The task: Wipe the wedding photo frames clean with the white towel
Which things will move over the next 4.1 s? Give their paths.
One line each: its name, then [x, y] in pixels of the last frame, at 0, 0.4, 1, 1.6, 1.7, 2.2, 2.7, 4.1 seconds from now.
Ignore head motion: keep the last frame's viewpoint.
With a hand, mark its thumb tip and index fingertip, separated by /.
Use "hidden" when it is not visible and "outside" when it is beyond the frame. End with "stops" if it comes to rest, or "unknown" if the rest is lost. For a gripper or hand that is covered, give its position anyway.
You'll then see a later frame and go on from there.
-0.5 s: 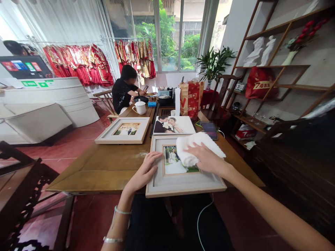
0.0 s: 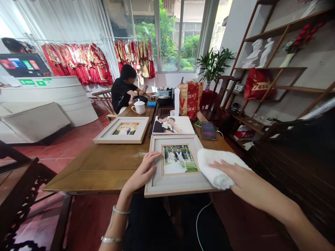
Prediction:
white towel: [220, 167] [202, 174] [205, 146] [199, 181] [211, 187] [197, 139] [232, 183] [196, 141]
right hand: [238, 185]/[209, 167] [206, 194]/[184, 172] [212, 158]/[196, 145] [220, 197]/[188, 185] [230, 199]/[198, 188] [194, 151]/[184, 141] [243, 202]/[212, 181] [194, 152]/[182, 141]

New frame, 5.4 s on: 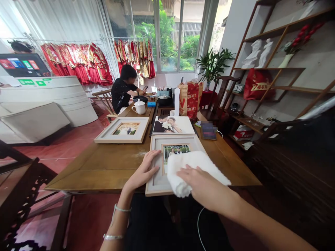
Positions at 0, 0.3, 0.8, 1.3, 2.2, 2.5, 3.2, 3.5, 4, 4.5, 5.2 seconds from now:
white towel: [193, 172] [199, 146] [161, 138] [206, 141] [220, 163] [203, 137] [221, 167] [203, 138] [194, 175] [203, 141] [192, 187]
right hand: [198, 186]/[176, 177] [198, 155]/[183, 146] [164, 147]/[146, 141] [203, 149]/[190, 141] [233, 181]/[201, 166] [201, 148]/[189, 136] [231, 181]/[203, 172] [203, 147]/[190, 136] [210, 188]/[178, 182] [207, 153]/[188, 142] [208, 209]/[176, 193]

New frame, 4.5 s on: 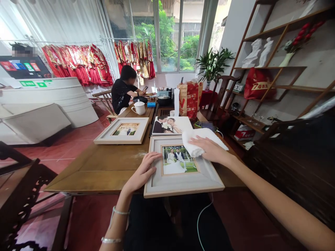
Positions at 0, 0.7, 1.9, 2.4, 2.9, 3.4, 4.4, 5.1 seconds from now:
white towel: [203, 142] [191, 189] [194, 179] [192, 145] [210, 194] [202, 143] [181, 164] [218, 179]
left hand: [156, 167]/[164, 157] [155, 167]/[163, 157] [155, 168]/[163, 156] [155, 167]/[163, 155] [155, 167]/[163, 155] [155, 167]/[163, 155] [152, 159]/[160, 153] [155, 168]/[161, 153]
right hand: [207, 153]/[188, 143] [207, 211]/[175, 195] [215, 189]/[185, 188] [197, 157]/[179, 149] [234, 202]/[202, 203] [203, 156]/[190, 145] [191, 178]/[170, 171] [227, 193]/[197, 181]

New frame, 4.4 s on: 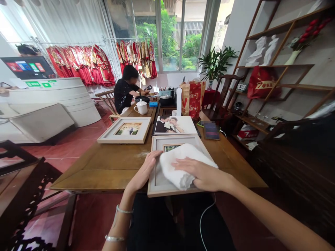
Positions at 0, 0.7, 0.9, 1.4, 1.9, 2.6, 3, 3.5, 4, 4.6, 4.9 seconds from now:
white towel: [185, 164] [223, 179] [211, 148] [167, 140] [206, 144] [205, 194] [209, 147] [190, 162] [208, 165] [189, 145] [187, 195]
left hand: [155, 158]/[163, 153] [158, 168]/[164, 153] [158, 168]/[164, 152] [159, 167]/[166, 156] [159, 167]/[168, 160] [158, 166]/[164, 152] stops
right hand: [194, 178]/[173, 170] [232, 194]/[201, 181] [213, 157]/[197, 148] [169, 148]/[154, 145] [209, 150]/[196, 147] [227, 210]/[188, 202] [215, 159]/[197, 147] [199, 181]/[174, 166] [226, 186]/[196, 167] [197, 160]/[180, 148] [218, 211]/[177, 197]

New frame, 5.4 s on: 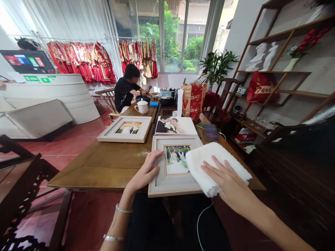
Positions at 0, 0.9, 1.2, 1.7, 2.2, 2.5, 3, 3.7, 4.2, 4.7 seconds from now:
white towel: [216, 167] [203, 139] [190, 147] [209, 173] [191, 138] [195, 176] [202, 137] [218, 189] [203, 151] [208, 160]
left hand: [158, 167]/[165, 152] [159, 166]/[166, 152] [159, 166]/[166, 152] [159, 166]/[166, 153] [159, 166]/[166, 153] [159, 165]/[165, 152] [159, 165]/[165, 152] [158, 166]/[165, 151] [158, 165]/[165, 151] [158, 167]/[167, 159]
right hand: [229, 190]/[200, 168] [209, 151]/[192, 141] [193, 161]/[176, 150] [227, 182]/[199, 178] [193, 149]/[179, 141] [211, 192]/[180, 182] [208, 146]/[195, 138] [232, 201]/[197, 191] [202, 164]/[187, 151] [216, 173]/[194, 163]

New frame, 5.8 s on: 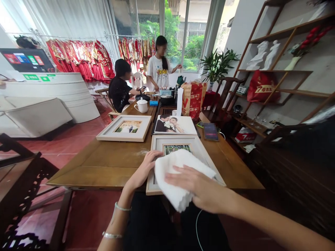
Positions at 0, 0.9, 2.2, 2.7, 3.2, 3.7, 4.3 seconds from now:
white towel: [181, 176] [191, 151] [193, 152] [227, 173] [197, 185] [212, 150] [205, 185]
left hand: [157, 160]/[164, 155] [158, 161]/[164, 154] [157, 167]/[164, 154] stops
right hand: [197, 193]/[166, 181] [191, 162]/[176, 155] [197, 164]/[177, 157] [235, 191]/[207, 172] [216, 206]/[180, 189] [215, 162]/[197, 149] [223, 197]/[190, 192]

